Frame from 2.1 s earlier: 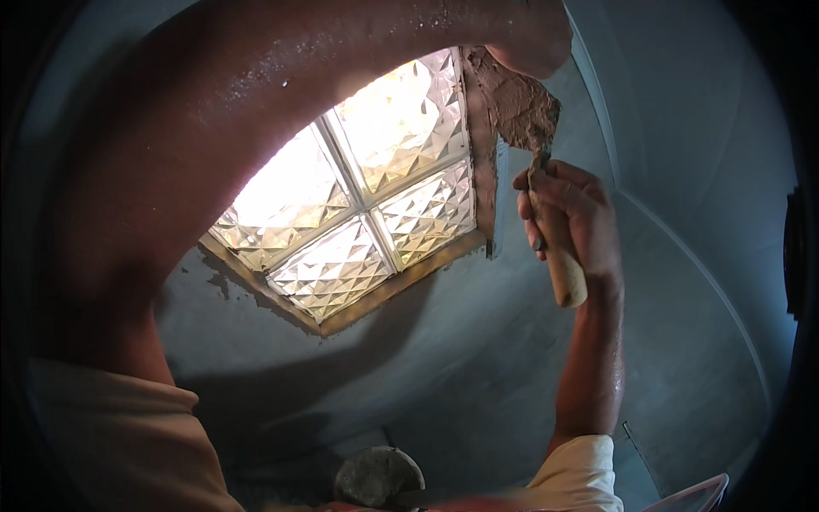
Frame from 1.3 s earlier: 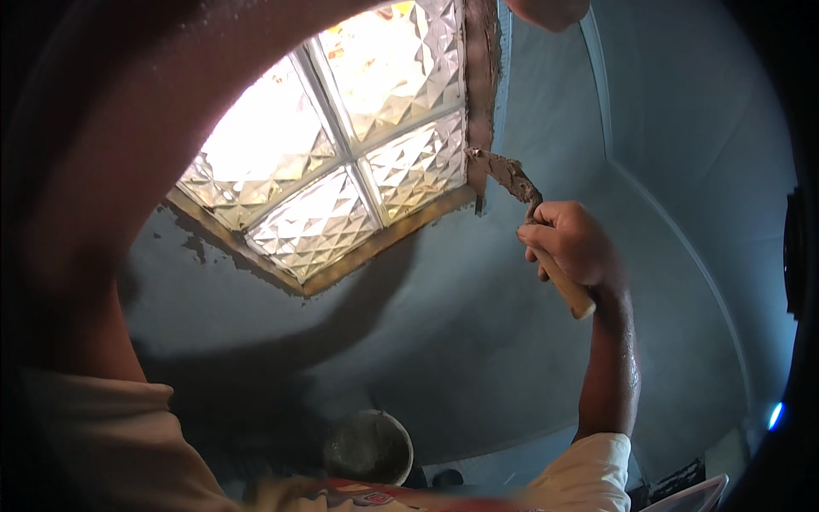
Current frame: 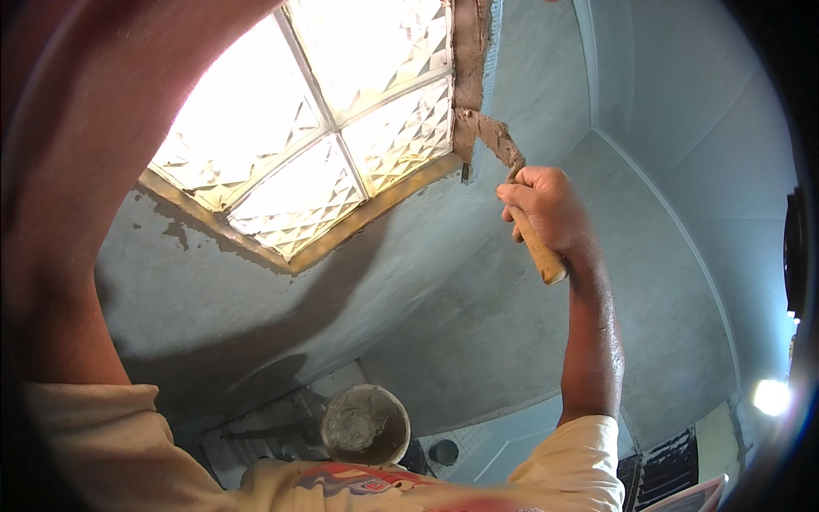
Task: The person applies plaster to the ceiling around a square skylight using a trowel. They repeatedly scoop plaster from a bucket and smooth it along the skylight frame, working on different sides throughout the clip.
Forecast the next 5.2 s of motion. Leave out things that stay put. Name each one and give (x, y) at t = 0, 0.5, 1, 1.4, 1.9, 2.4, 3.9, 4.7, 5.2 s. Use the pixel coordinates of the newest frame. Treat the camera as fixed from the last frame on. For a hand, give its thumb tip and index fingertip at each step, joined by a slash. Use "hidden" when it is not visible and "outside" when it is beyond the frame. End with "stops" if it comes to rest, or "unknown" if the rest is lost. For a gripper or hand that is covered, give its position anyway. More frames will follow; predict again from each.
wooden-handled trowel: (514, 172) (537, 129) (549, 67) (530, 69) (473, 330) (384, 454) hidden hidden hidden
long ribbed metal straightedge: (493, 45) (498, 29) (492, 54) (495, 63) (517, 72) (489, 83) (460, 68) (415, 268) (412, 264)
left hand: outside outside outside outside outside outside outside (416, 213)/(429, 205) (190, 309)/(226, 275)
right hand: (503, 189)/(509, 206) (525, 146)/(532, 172) (539, 79)/(537, 110) (519, 95)/(504, 109) (461, 367)/(459, 361) (376, 457)/(381, 453) (460, 185)/(468, 172) (450, 326)/(463, 312) (508, 264)/(523, 250)

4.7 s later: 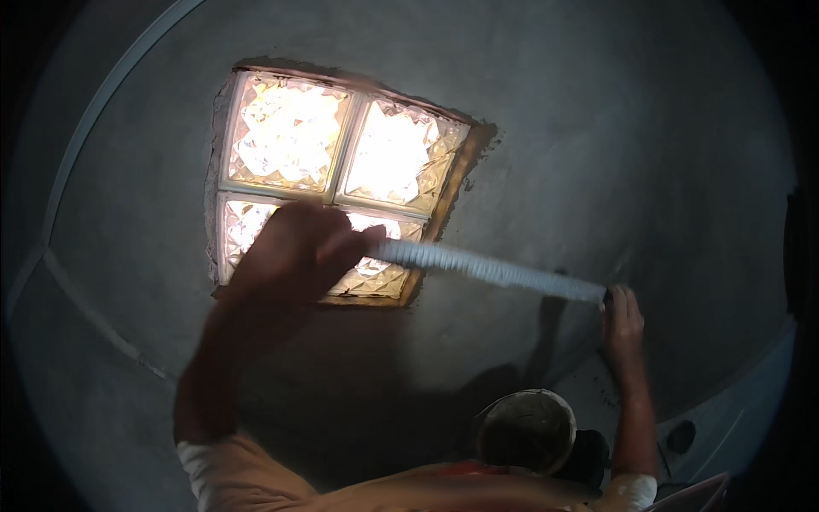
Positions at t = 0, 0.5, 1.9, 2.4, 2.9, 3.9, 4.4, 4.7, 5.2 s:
long ribbed metal straightedge: (480, 268) (414, 279) (225, 161) (200, 173) (212, 158) (207, 224) (218, 216) (224, 200) (215, 171)
left hand: (351, 248)/(365, 232) (277, 349)/(279, 328) (226, 310)/(204, 291) (220, 311)/(208, 291) (223, 313)/(210, 292) (220, 311)/(205, 291) (224, 312)/(211, 293) stops
right hand: (607, 304)/(614, 283) (607, 209)/(603, 183) unknown

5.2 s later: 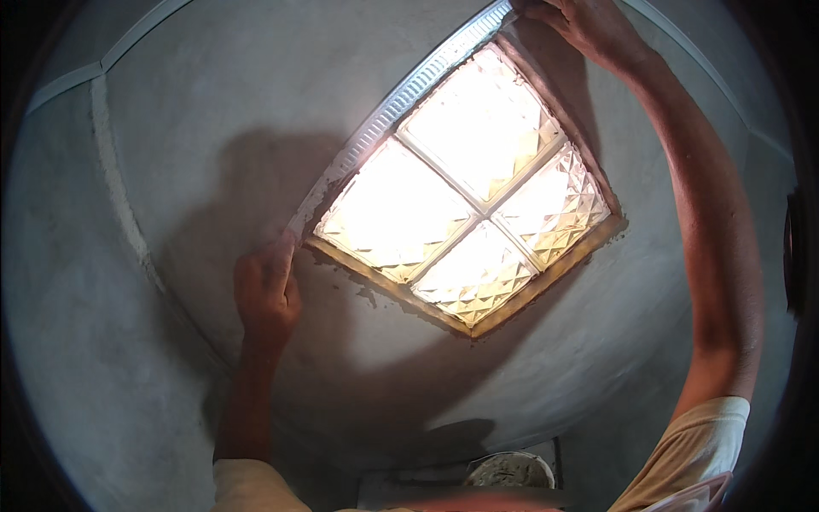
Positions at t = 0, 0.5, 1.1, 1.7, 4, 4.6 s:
wooden-handled trowel: hidden hidden hidden hidden (547, 500) (359, 345)
long ribbed metal straightedge: (394, 108) (394, 107) (408, 96) (406, 71) hidden (319, 166)
left hand: (281, 266)/(290, 236) (285, 267)/(292, 239) (296, 209)/(339, 151) (278, 212)/(359, 125) unknown
right hand: (529, 9)/outside outside outside (507, 1)/(502, 5) (545, 507)/outside (374, 378)/(374, 378)

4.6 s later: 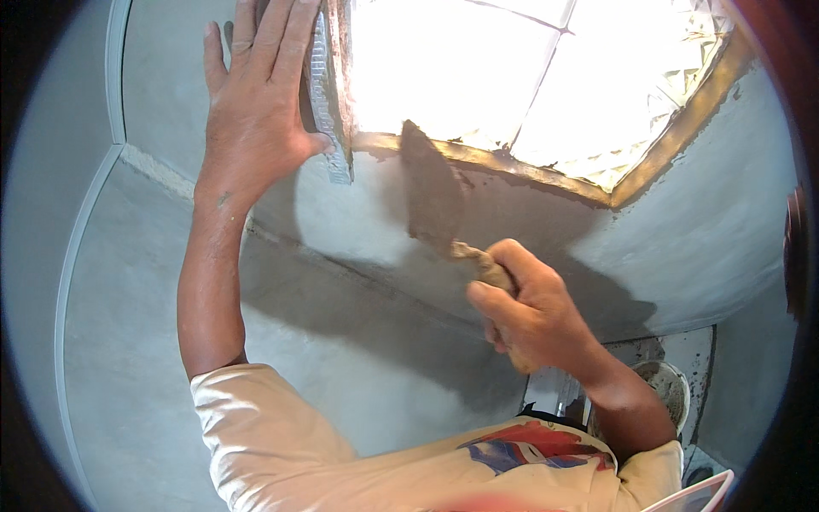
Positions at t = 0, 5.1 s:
wooden-handled trowel: (458, 248) (636, 441)
right hand: (476, 289)/(483, 286) (629, 460)/(632, 465)

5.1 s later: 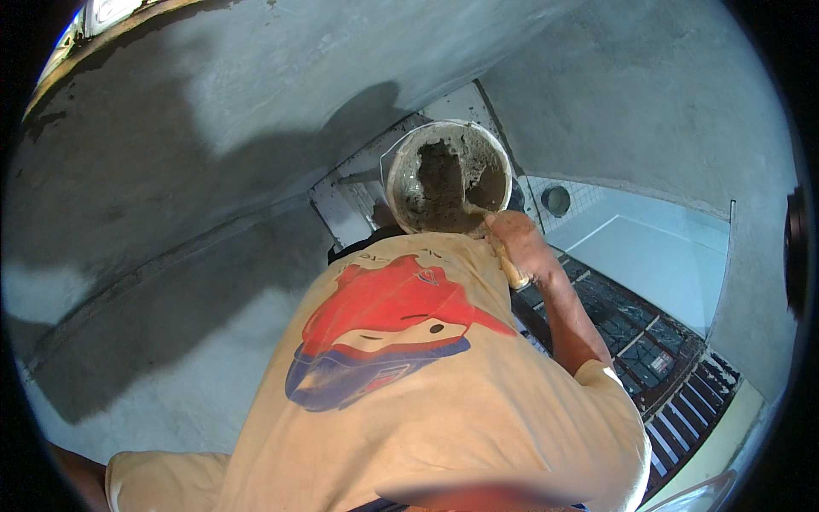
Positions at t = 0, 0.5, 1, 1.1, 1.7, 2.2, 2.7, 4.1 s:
wooden-handled trowel: (471, 209) (460, 194) (448, 195) (364, 178) hidden (49, 384) hidden hidden
right hand: (481, 229)/(488, 230) (472, 198)/(450, 211) (494, 218)/(450, 227) (441, 217)/(391, 224) (41, 377)/(61, 359) (90, 425)/(97, 392) unknown

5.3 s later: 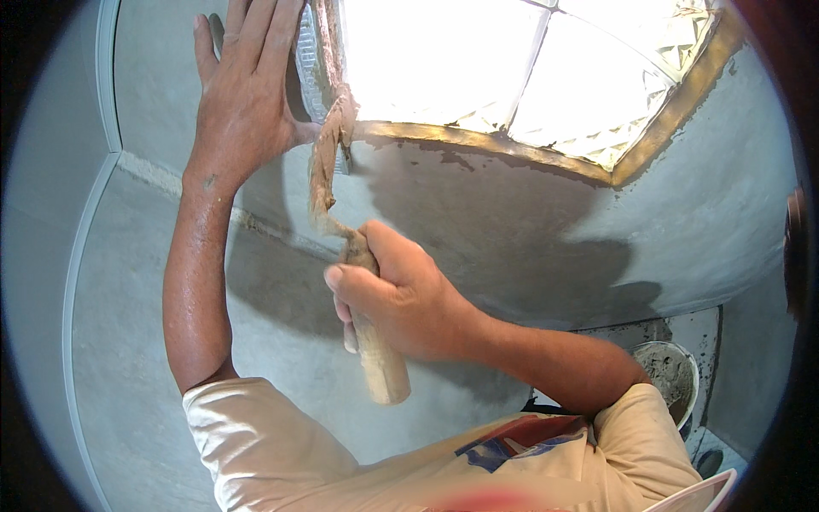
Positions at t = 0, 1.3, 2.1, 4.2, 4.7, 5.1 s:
wooden-handled trowel: (333, 227) (334, 226) (455, 289) (661, 410) (655, 410) (654, 402)
left hand: (345, 118)/outside (330, 125)/outside (327, 127)/outside unknown
right hand: (333, 275)/(346, 280) (343, 270)/(354, 276) (474, 316)/(482, 308) (661, 422)/(665, 429) (651, 423)/(642, 434) (659, 425)/(647, 428)

